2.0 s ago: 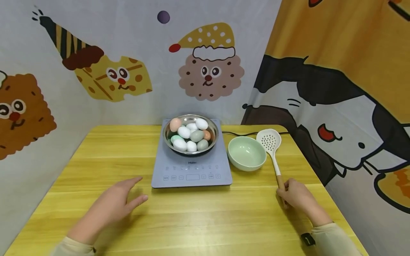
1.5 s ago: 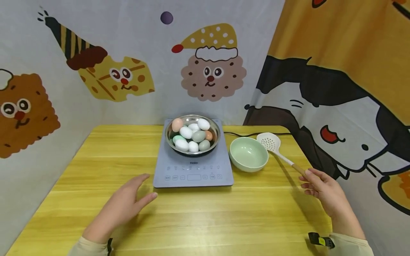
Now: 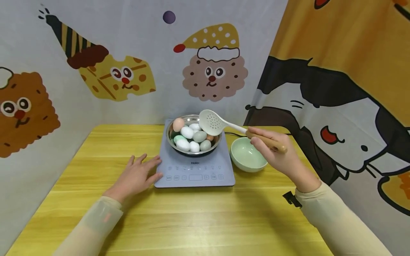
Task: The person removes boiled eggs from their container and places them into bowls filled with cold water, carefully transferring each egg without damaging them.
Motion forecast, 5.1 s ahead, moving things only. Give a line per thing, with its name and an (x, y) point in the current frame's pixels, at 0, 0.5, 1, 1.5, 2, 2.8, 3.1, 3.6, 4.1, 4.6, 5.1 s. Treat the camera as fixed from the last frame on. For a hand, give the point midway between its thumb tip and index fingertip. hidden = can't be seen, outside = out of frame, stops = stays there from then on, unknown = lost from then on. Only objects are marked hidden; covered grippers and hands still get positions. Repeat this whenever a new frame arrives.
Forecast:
white slotted spoon with wooden handle: (238, 128) (234, 131) (233, 135) (235, 132) (234, 129) (234, 132) (234, 133) (233, 133) (235, 134) (237, 135) (253, 136)
gray egg: (200, 136) (198, 137) (197, 144) (195, 144) (192, 145) (192, 145) (194, 145) (192, 146) (192, 145) (194, 143) (207, 138)
right hand: (253, 135) (247, 135) (248, 140) (254, 135) (250, 127) (254, 133) (254, 133) (251, 127) (252, 126) (255, 127) (273, 131)

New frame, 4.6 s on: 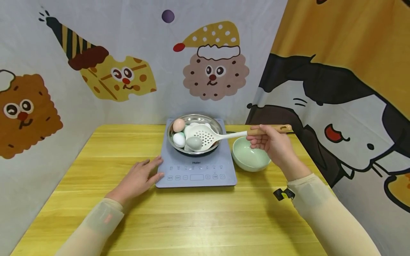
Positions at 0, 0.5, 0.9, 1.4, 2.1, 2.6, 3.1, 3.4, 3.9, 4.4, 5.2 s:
white slotted spoon with wooden handle: (238, 134) (254, 136) (278, 139) (289, 151) (285, 154) (287, 152) (270, 132) (241, 124) (221, 123) (223, 128) (228, 131)
gray egg: (194, 143) (207, 138) (229, 135) (242, 146) (242, 154) (243, 159) (245, 151) stops
right hand: (256, 126) (274, 130) (300, 135) (312, 148) (304, 152) (307, 151) (291, 133) (256, 126) (232, 129) (237, 126) (246, 124)

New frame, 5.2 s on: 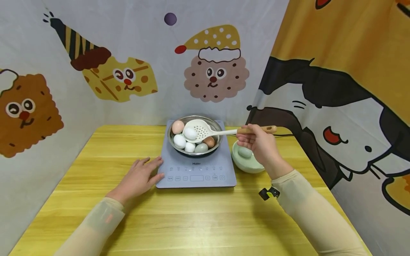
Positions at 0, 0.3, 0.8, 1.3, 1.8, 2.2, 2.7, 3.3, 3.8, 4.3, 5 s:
white slotted spoon with wooden handle: (229, 132) (232, 133) (269, 137) (302, 155) (290, 159) (288, 156) (285, 140) (213, 121) (208, 122) (218, 125) (268, 130)
white egg: (190, 133) (193, 133) (224, 132) (255, 147) (245, 155) (242, 157) stops
pale pink egg: (177, 127) (177, 127) (177, 127) (177, 127) (177, 127) (177, 127) (177, 127) (177, 127) (176, 128) (179, 128) (221, 126)
right hand: (246, 125) (251, 126) (291, 132) (326, 152) (312, 157) (306, 156) (301, 145) (223, 127) (219, 123) (235, 119) (290, 125)

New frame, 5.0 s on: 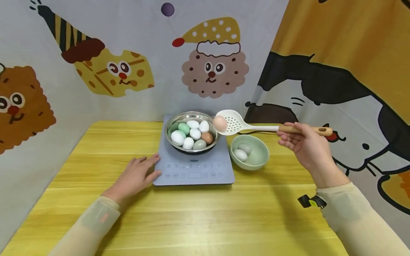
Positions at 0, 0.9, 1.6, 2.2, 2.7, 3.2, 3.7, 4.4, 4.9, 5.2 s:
white slotted spoon with wooden handle: (268, 128) (299, 150) (282, 134) (216, 129) (216, 129) (215, 132) (227, 132) (295, 146) (299, 149) (298, 148)
pale pink egg: (220, 123) (253, 155) (250, 160) stops
large white egg: (178, 137) (178, 137) (178, 137) (178, 137) (178, 137) (178, 139) (185, 133) (249, 141) (250, 149) (252, 151)
right hand: (290, 123) (317, 147) (298, 144) (228, 136) (229, 134) (229, 130) (246, 126) (318, 143) (318, 148) (315, 149)

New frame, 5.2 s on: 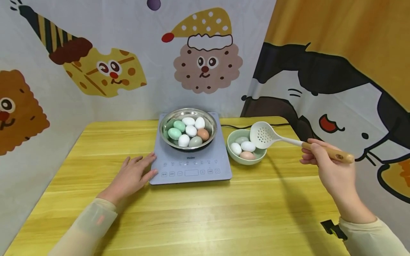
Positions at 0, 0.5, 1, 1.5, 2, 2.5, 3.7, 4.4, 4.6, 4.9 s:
white slotted spoon with wooden handle: (294, 142) (294, 139) (229, 127) (223, 126) (227, 120) (225, 122) (228, 120) (223, 123) (227, 121) (251, 122)
gray egg: (195, 142) (195, 142) (195, 142) (195, 142) (192, 143) (193, 142) (181, 141) (178, 138) (181, 133) (202, 128)
right hand: (311, 143) (311, 142) (247, 139) (240, 132) (245, 122) (241, 120) (244, 108) (240, 111) (246, 110) (273, 112)

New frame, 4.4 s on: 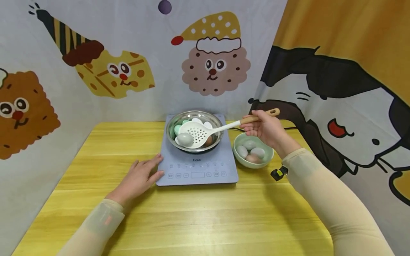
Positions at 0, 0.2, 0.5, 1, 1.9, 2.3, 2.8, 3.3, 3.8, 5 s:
white slotted spoon with wooden handle: (231, 125) (235, 123) (258, 125) (304, 142) (260, 128) (214, 138) (219, 137) (221, 133) (228, 131) (307, 153)
gray egg: (184, 139) (188, 135) (209, 131) (253, 143) (253, 147) stops
white egg: (182, 141) (182, 141) (182, 141) (182, 141) (182, 141) (182, 141) (184, 143) (176, 137) (183, 127) (263, 142)
right hand: (248, 114) (254, 113) (282, 116) (330, 135) (279, 135) (225, 147) (230, 142) (236, 127) (248, 125) (325, 153)

